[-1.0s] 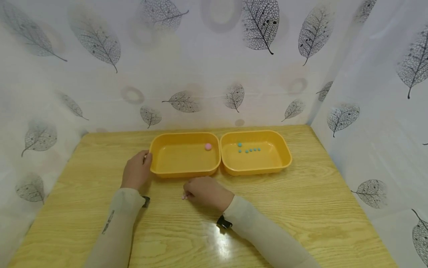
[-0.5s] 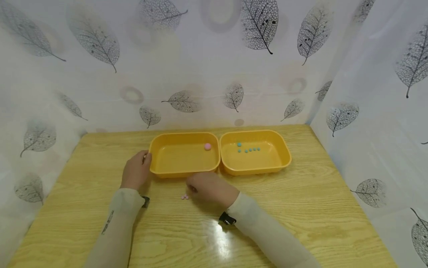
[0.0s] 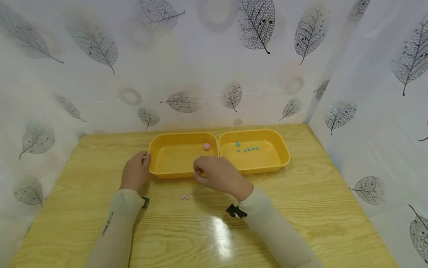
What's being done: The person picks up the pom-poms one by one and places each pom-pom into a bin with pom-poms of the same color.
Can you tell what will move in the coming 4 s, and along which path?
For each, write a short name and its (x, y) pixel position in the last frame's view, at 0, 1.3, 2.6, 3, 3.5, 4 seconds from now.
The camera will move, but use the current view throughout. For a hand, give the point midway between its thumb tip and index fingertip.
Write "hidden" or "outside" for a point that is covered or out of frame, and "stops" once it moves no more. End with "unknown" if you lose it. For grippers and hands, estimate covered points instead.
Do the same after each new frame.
right hand: (197, 175) (207, 160) (189, 130) (184, 136) (187, 147) (191, 149)

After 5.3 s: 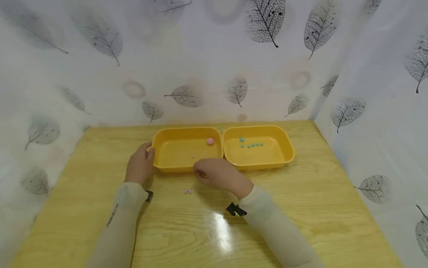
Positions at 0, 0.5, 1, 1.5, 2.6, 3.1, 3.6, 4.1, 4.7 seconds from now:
right hand: (197, 176) (188, 192) (188, 194) (189, 195) (194, 194) (200, 186) (202, 172) (209, 160) (211, 159)

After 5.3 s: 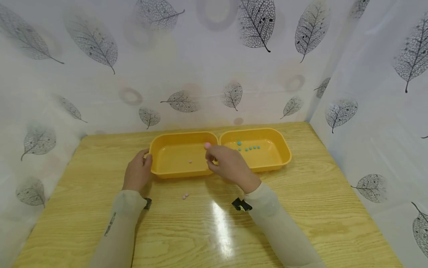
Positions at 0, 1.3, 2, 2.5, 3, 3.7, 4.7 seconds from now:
right hand: (208, 162) (205, 151) (194, 137) (196, 141) (193, 147) (194, 147) (209, 162)

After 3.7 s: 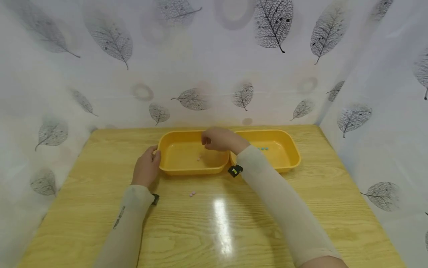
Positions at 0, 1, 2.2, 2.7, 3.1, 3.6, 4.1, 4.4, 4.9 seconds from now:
right hand: (203, 146) (218, 161) (195, 198) (194, 197) (197, 195) (202, 193) (205, 186) (208, 178) (212, 167)

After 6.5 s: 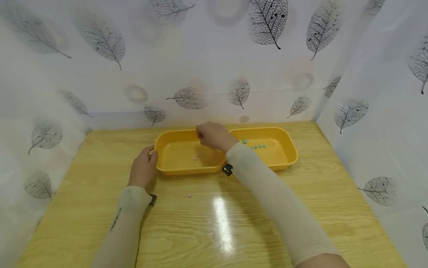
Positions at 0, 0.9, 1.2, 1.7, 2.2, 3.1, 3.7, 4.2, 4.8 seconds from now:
right hand: (202, 139) (198, 154) (199, 155) (206, 145) (218, 156) (223, 164) (220, 169) (217, 173) (196, 193)

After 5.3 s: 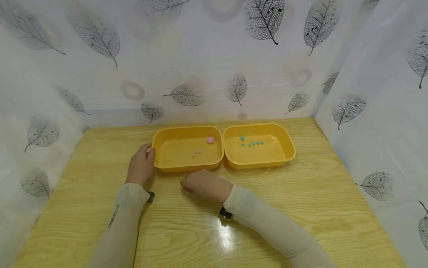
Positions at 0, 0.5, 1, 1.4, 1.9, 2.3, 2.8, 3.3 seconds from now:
right hand: (190, 190) (189, 192) (192, 188) (198, 174) (203, 154) (202, 142) (203, 140) (201, 150)

